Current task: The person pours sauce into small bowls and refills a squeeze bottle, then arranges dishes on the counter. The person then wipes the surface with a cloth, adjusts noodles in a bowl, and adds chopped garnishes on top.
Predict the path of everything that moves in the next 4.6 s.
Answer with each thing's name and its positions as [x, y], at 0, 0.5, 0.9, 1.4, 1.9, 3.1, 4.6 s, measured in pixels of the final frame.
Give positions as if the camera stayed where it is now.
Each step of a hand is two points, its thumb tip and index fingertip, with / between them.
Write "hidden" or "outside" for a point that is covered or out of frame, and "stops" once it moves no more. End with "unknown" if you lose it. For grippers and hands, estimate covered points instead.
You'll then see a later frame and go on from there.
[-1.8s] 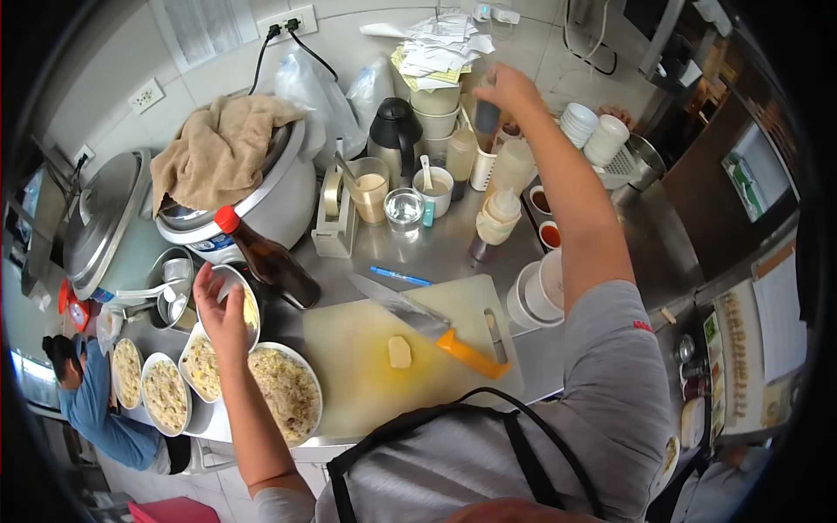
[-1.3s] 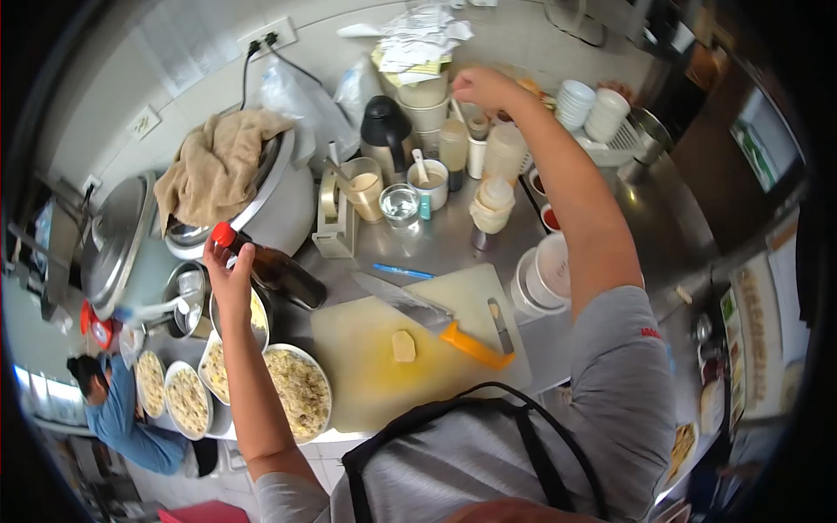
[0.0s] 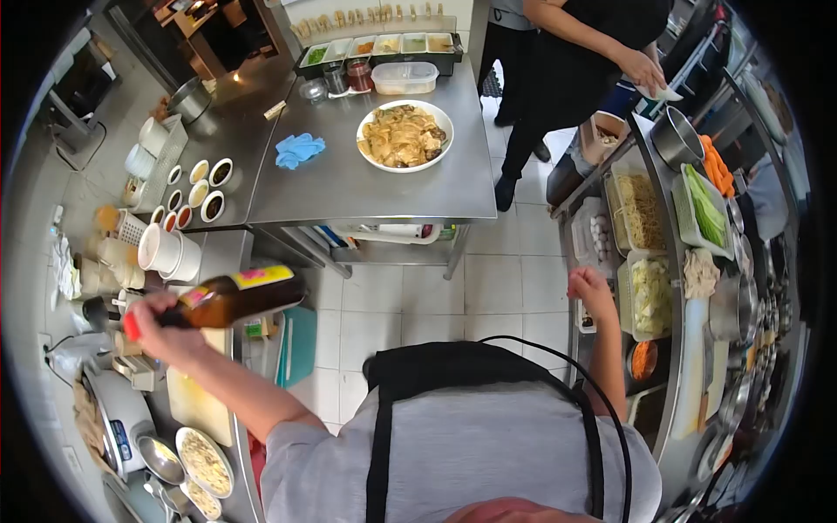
brown glass bottle with red cap: [233, 298] [276, 163] [279, 127] [280, 82] [439, 63] [539, 23] outside
left hand: [135, 306]/[148, 308] [236, 121]/[236, 126] [255, 85]/[253, 86] [220, 67]/[223, 67] [366, 22]/[367, 13] [539, 3]/outside outside
right hand: [571, 274]/[569, 277] [529, 230]/[530, 228] [507, 185]/[512, 183] [573, 186]/[573, 187] [600, 262]/[600, 267] [578, 68]/[576, 72] outside

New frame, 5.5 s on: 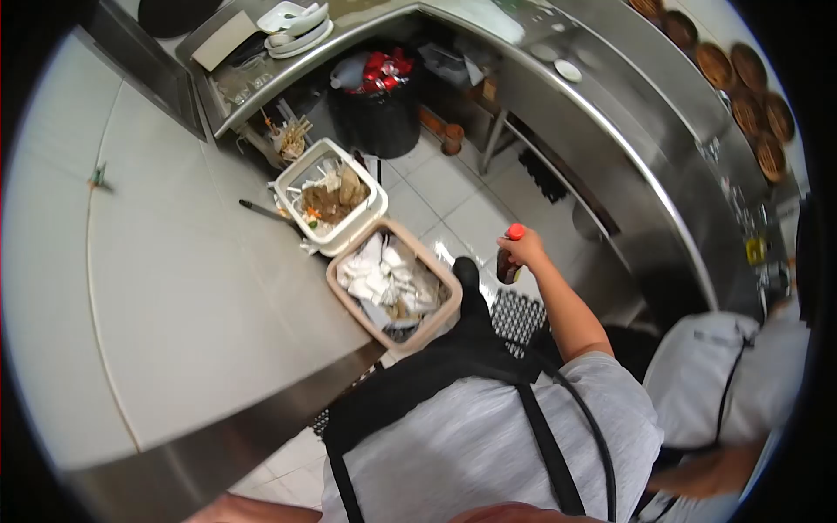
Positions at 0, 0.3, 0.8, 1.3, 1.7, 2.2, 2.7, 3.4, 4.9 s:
brown glass bottle with red cap: [509, 259] [434, 85] hidden hidden hidden hidden hidden hidden hidden
left hand: [163, 506]/[154, 480] [156, 406]/[157, 388] [179, 360]/[184, 363] [202, 484]/[205, 481] [282, 503]/[269, 488] outside outside outside [120, 474]/[123, 477]
right hand: [496, 242]/[506, 237] [435, 99]/[437, 89] [399, 59]/[402, 57] [465, 204]/[464, 203] [394, 242]/[397, 240] [349, 376]/[356, 372] [252, 468]/[252, 464] [177, 509]/[180, 506] [134, 482]/[132, 478]

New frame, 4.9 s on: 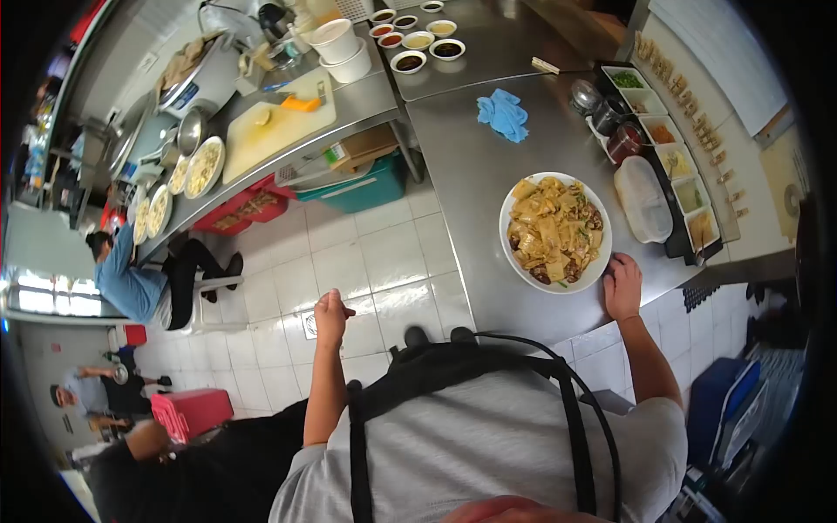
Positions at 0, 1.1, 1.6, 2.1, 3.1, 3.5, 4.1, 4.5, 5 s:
blue cloth: [504, 115] [496, 108] [536, 134] [522, 409] [596, 213] [604, 251] [596, 205] [580, 266] [568, 257]
white bowl of noodles: [556, 231] [556, 231] [556, 231] [556, 231] [542, 229] [543, 222] [546, 204] [543, 183] [536, 176]
left hand: [335, 288]/[344, 300] [411, 142]/[419, 133] [414, 99]/[426, 97] [497, 175]/[503, 184] [568, 174]/[566, 184] [551, 166]/[548, 170] [558, 153]/[551, 161] [537, 128]/[532, 139] [540, 121]/[545, 125]
right hand: [610, 279]/[611, 264] [500, 112]/[501, 99] [514, 125]/[524, 114] [523, 395]/[532, 393] [597, 205]/[600, 200] [596, 240]/[602, 242] [592, 187]/[600, 186] [589, 210]/[599, 218] [575, 204]/[577, 216]

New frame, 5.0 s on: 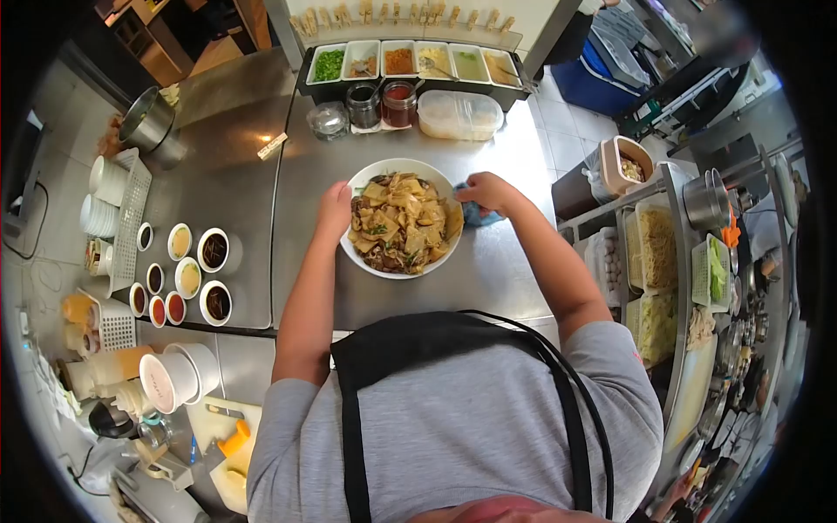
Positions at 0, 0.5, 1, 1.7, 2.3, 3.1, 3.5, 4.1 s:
white bowl of noodles: [402, 218] [364, 204] [361, 201] [358, 199] stops
metal tongs: [517, 78] [510, 74] [516, 88] [390, 151] [430, 152] [395, 183] [382, 186] [397, 169]
left hand: [345, 188]/[346, 183] [303, 202]/[303, 198] [302, 207]/[304, 203] [332, 230]/[321, 226] stops
right hand: [460, 195]/[466, 196] [518, 86]/[519, 83] [526, 110]/[531, 102] [412, 162]/[419, 163] [447, 170]/[459, 170] [421, 202]/[432, 201] [414, 196]/[423, 197] [427, 173]/[436, 176]

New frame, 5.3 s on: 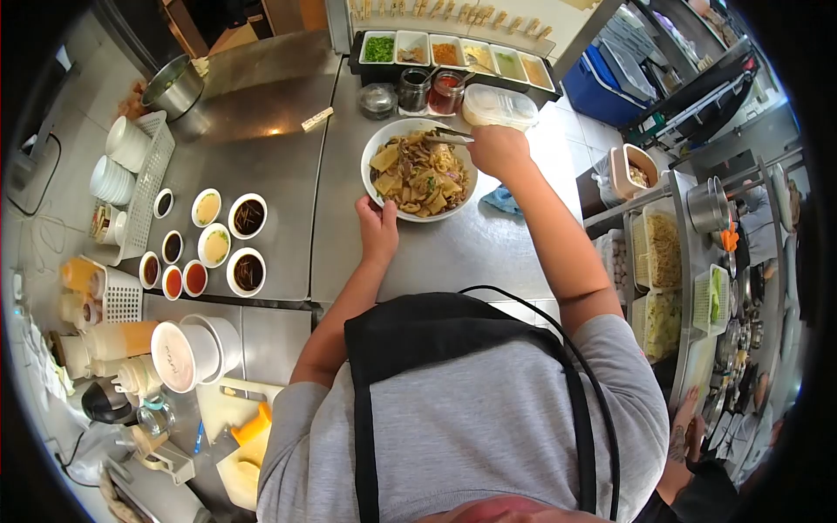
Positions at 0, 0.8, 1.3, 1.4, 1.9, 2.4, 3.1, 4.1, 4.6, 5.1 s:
blue cloth: [502, 200] [502, 200] [502, 200] [502, 200] [502, 200] [565, 151] [418, 140] [477, 162] [468, 155] [493, 180]
white bowl of noodles: [418, 170] [419, 169] [419, 170] [419, 170] [418, 172] [411, 182] [393, 221] [410, 200] [416, 192] [417, 188]
metal tongs: [450, 136] [454, 148] [444, 145] [454, 135] [546, 74] [549, 84] stops
left hand: [391, 202]/[375, 196] [392, 202]/[374, 195] [392, 203]/[374, 196] [391, 204]/[374, 198] [380, 204]/[370, 197] [365, 209]/[358, 198] [353, 171]/[353, 176] [359, 164]/[364, 163] [355, 177]/[354, 175] [361, 161]/[360, 164]
right hand: [478, 148]/[480, 148] [496, 144]/[494, 144] [471, 149]/[472, 147] [475, 151]/[476, 149] [563, 90]/[563, 88] [511, 196]/[503, 182] [411, 158]/[402, 156] [453, 139]/[441, 136] [479, 176]/[464, 174] [474, 157]/[461, 158]

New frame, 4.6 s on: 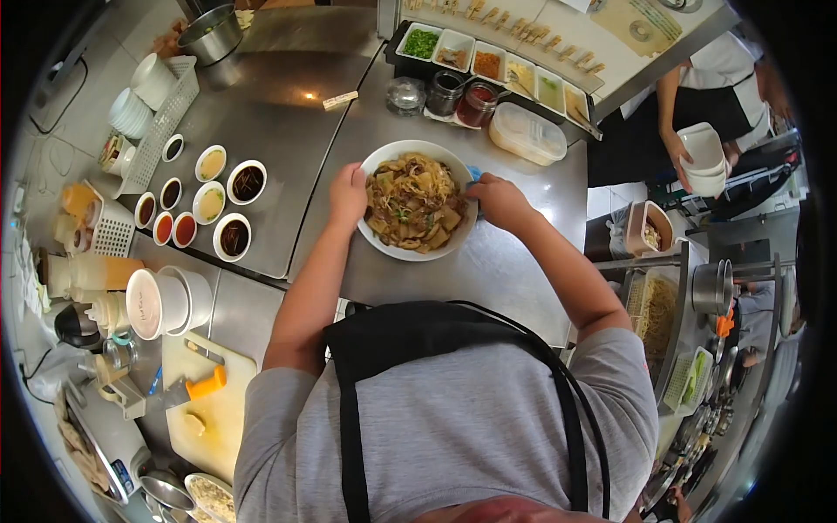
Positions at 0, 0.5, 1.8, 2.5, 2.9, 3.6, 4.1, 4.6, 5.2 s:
blue cloth: [475, 180] [493, 208] hidden [489, 224] [489, 224] [489, 224] [489, 224] [489, 224] hidden
white bowl of noodles: [417, 200] [421, 195] [424, 223] [374, 176] [369, 175] stops
pinch of chopped green onions: hidden hidden hidden hidden [422, 46] [386, 87] [367, 162] stops
left hand: [359, 171]/[360, 167] [370, 155]/[370, 157] [378, 260]/[372, 233] [337, 217]/[324, 186] [333, 213]/[319, 186] [331, 211]/[319, 184] [336, 205]/[320, 189] [333, 211]/[319, 187] [331, 210]/[317, 184]
right hand: [485, 200]/[470, 195] [486, 179]/[473, 177] [473, 194]/[465, 180] [479, 112]/[478, 116] [419, 43]/[423, 44] [389, 79]/[381, 81] [369, 159]/[366, 145] [366, 159]/[375, 149] [347, 98]/[346, 92]

